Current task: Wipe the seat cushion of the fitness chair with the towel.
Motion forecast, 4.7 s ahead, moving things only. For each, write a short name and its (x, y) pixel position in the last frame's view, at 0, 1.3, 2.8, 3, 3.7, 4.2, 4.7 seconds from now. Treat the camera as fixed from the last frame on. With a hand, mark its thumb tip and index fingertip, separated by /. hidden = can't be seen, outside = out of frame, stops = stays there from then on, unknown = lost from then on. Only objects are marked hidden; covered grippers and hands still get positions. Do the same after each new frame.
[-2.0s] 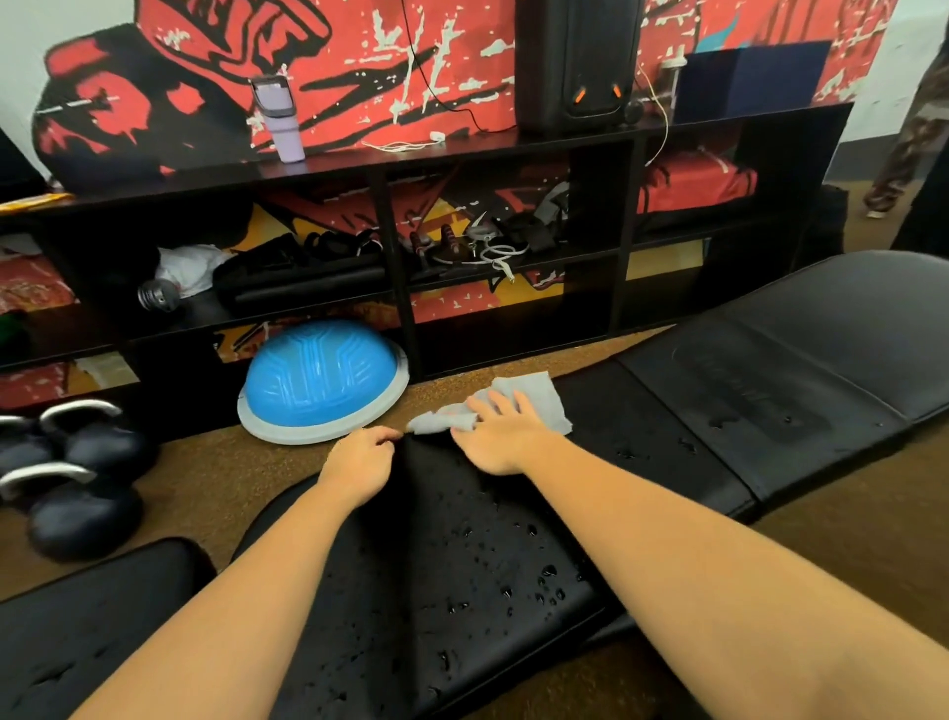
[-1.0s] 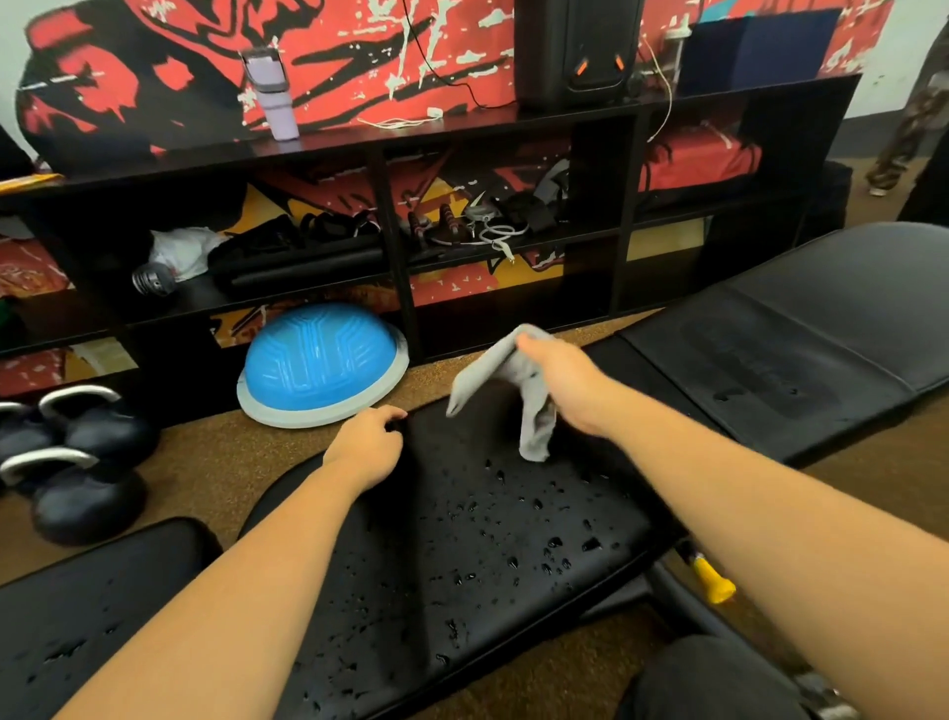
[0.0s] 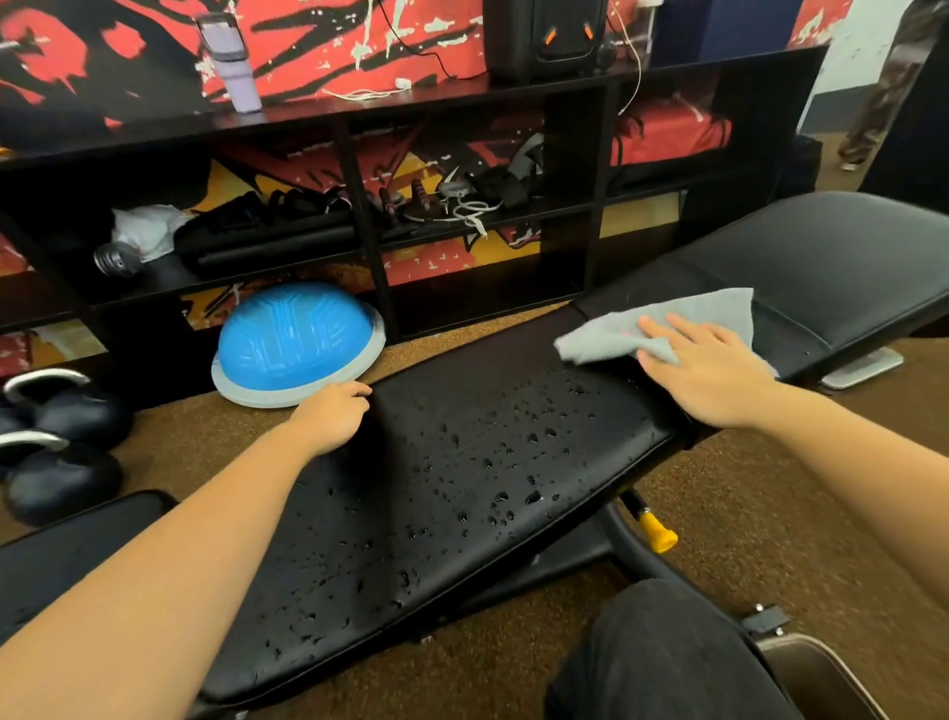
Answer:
grey towel: (660, 327) (710, 374) (718, 413) (743, 396) (762, 342) (797, 328) (741, 362)
left hand: (361, 402)/(372, 394) (510, 527)/(505, 492) stops
right hand: (651, 353)/(637, 330) (724, 406)/(720, 348) (780, 325)/(813, 277) (812, 319)/(855, 286) (826, 329)/(844, 357) (859, 336)/(876, 342) (808, 342)/(811, 361)

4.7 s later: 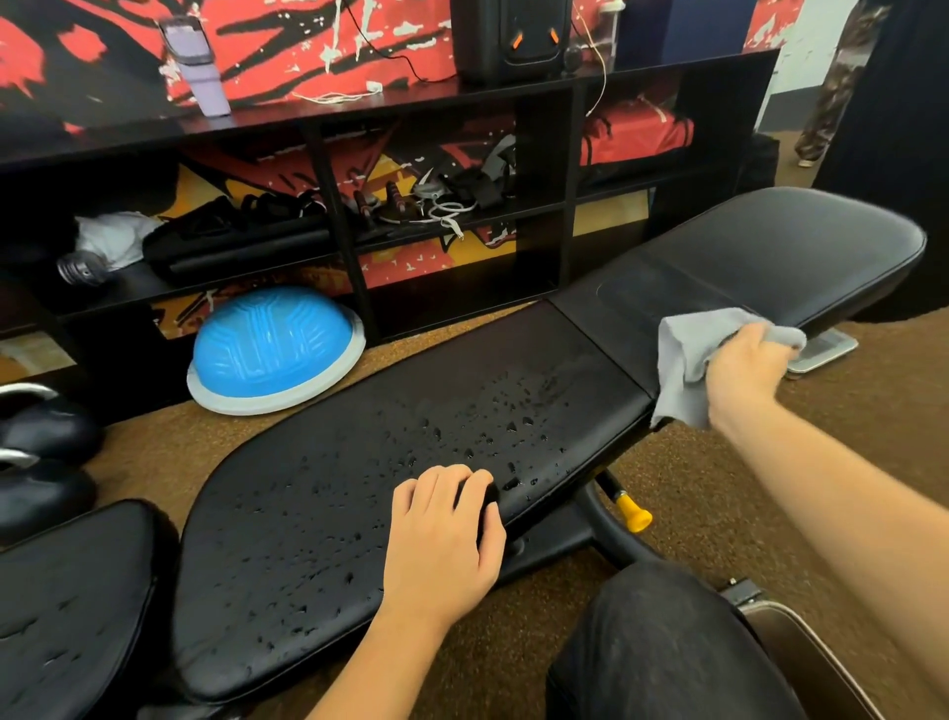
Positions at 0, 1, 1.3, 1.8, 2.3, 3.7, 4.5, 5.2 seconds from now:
grey towel: (704, 349) (798, 292) (745, 318) (746, 323) (685, 366) (648, 415) (543, 506) (505, 529)
left hand: (491, 509)/(485, 485) (490, 507)/(482, 476) (494, 506)/(485, 477) (494, 507)/(484, 478) (488, 504)/(477, 473) (443, 520)/(442, 492) (409, 547)/(412, 518) (390, 546)/(391, 519)
right hand: (762, 327)/(767, 345) (847, 274)/(839, 266) (807, 315)/(824, 320) (808, 287)/(833, 275) (701, 376)/(704, 355) (640, 430)/(645, 441) (552, 514)/(548, 515) (491, 527)/(507, 531)

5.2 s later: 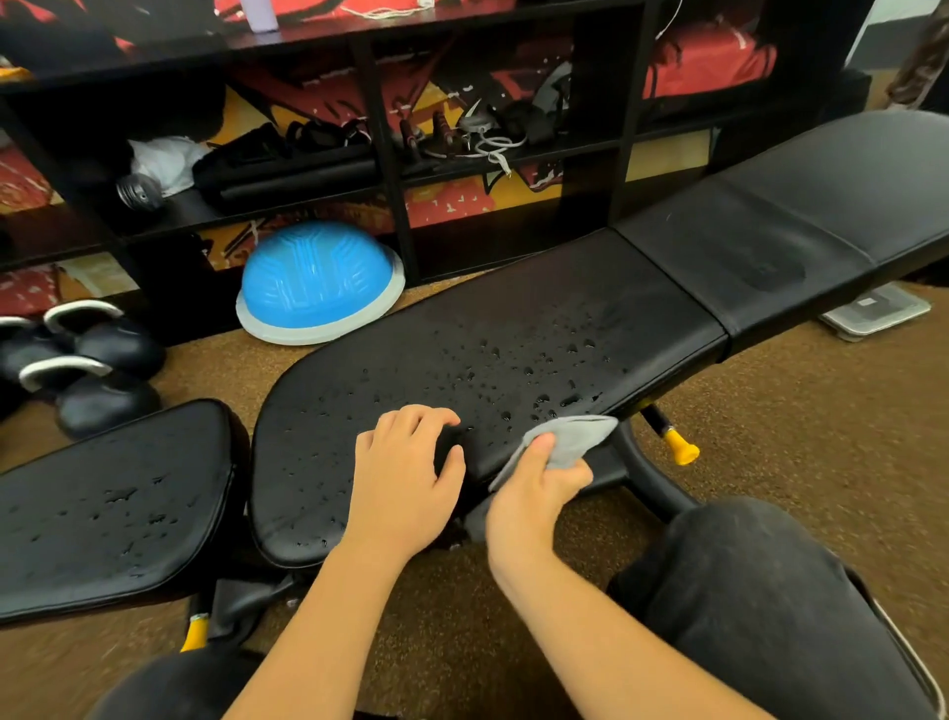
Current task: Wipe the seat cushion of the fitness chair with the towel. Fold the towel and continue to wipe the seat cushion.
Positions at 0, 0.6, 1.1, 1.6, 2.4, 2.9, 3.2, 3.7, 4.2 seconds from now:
grey towel: (560, 442) (515, 471) (673, 403) (459, 527) (453, 504) (451, 580) (465, 512) (439, 457) (501, 548)
left hand: (454, 446)/(455, 422) (443, 454)/(443, 428) (425, 452)/(424, 424) (406, 453)/(405, 428) (352, 445)/(364, 438) (424, 497)/(447, 528) (400, 470)/(427, 481) (289, 431)/(330, 404) (414, 528)/(436, 447)
right hand: (549, 439)/(561, 446) (497, 469)/(507, 475) (655, 399)/(654, 414) (441, 523)/(430, 519) (486, 504)/(464, 499) (441, 473)/(410, 501) (452, 490)/(468, 449) (557, 376)/(518, 368) (492, 416)/(457, 440)

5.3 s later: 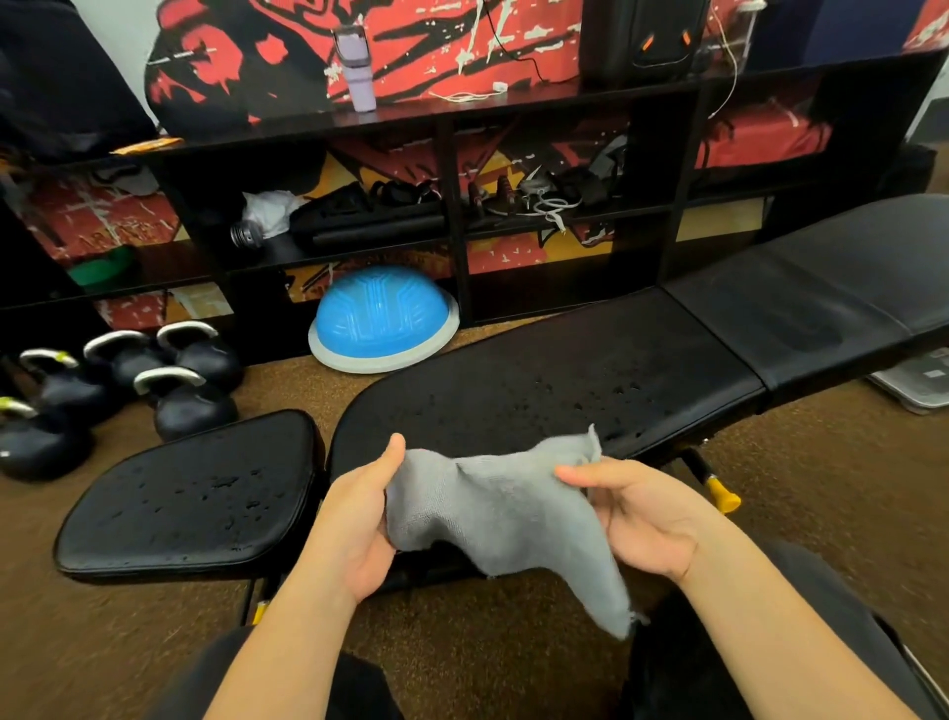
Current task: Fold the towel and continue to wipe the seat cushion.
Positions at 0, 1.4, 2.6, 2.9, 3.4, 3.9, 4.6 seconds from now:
grey towel: (504, 512) (518, 455) (519, 526) (508, 538) (553, 507) (645, 309) (656, 322)
left hand: (410, 435)/(430, 449) (402, 439)/(405, 409) (496, 465)/(509, 437) (492, 459)/(493, 456) (521, 431)/(523, 416) (526, 456)/(531, 447) (515, 457)/(522, 455)
right hand: (552, 478)/(525, 454) (633, 406)/(651, 415) (519, 484)/(499, 478) (507, 475)/(487, 486) (531, 467)/(513, 463) (642, 320)/(644, 282) (613, 335)/(617, 310)

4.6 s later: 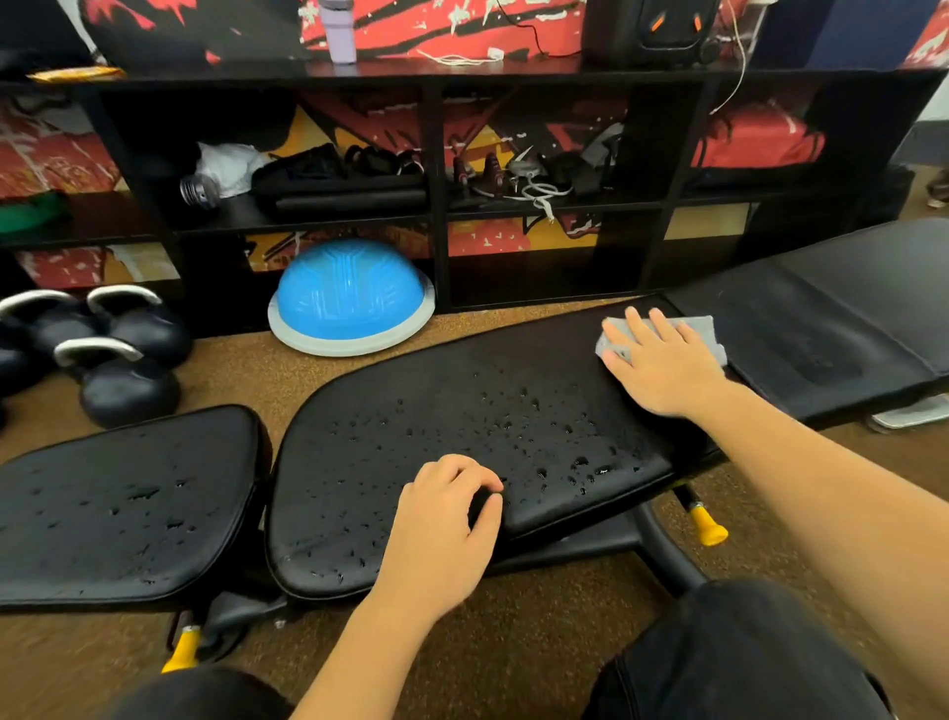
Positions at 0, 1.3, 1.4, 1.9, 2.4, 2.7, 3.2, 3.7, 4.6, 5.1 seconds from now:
grey towel: (660, 338) (587, 477) (624, 449) (643, 440) (561, 360) (579, 428) (611, 467) (592, 487) (576, 489) (725, 424)
left hand: (495, 492)/(503, 488) (490, 510)/(495, 487) (488, 511)/(493, 490) (486, 522)/(492, 497) (491, 515)/(494, 493) (487, 514)/(492, 494) (481, 512)/(490, 496) (466, 516)/(481, 511) (472, 520)/(485, 507) (477, 534)/(487, 515)
right hand: (612, 350)/(615, 320) (540, 522)/(523, 472) (591, 494)/(576, 448) (607, 458)/(599, 424) (520, 378)/(517, 343) (537, 467)/(529, 429) (566, 521)/(543, 464) (606, 581)/(557, 540) (579, 518)/(540, 483) (754, 454)/(714, 398)

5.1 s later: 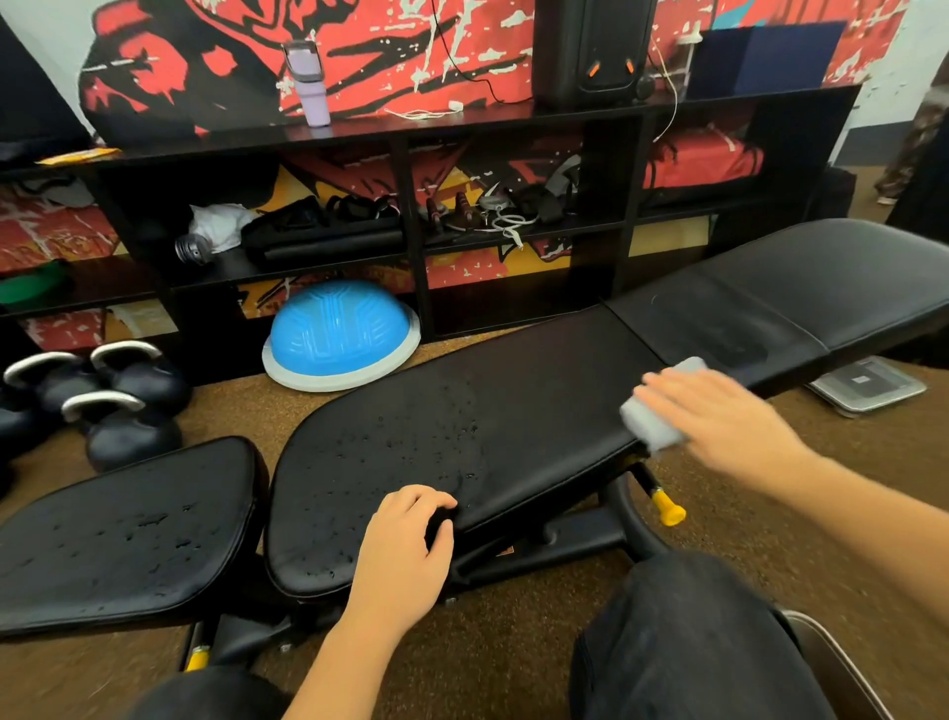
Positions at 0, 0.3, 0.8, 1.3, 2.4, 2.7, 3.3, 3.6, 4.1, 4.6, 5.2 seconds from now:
grey towel: (660, 408) (634, 425) (714, 384) (576, 460) (489, 570) (454, 573) (260, 621) (388, 597) (360, 590) (271, 604) (278, 558)
left hand: (447, 522)/(456, 505) (447, 515)/(455, 499) (451, 514)/(459, 499) (409, 491)/(419, 479) (463, 549)/(465, 537) (438, 531)/(465, 539) (262, 598)/(256, 619) (368, 571)/(378, 575) (319, 597)/(346, 603) (309, 591)/(309, 610) (289, 561)/(266, 577)
right hand: (687, 432)/(647, 386) (646, 455)/(602, 417) (745, 406)/(694, 362) (582, 486)/(537, 456) (489, 502)/(478, 503) (464, 546)/(459, 506) (512, 414)/(522, 388) (507, 411)/(523, 397) (511, 408)/(524, 387) (515, 401)/(528, 388) (513, 398)/(521, 369)

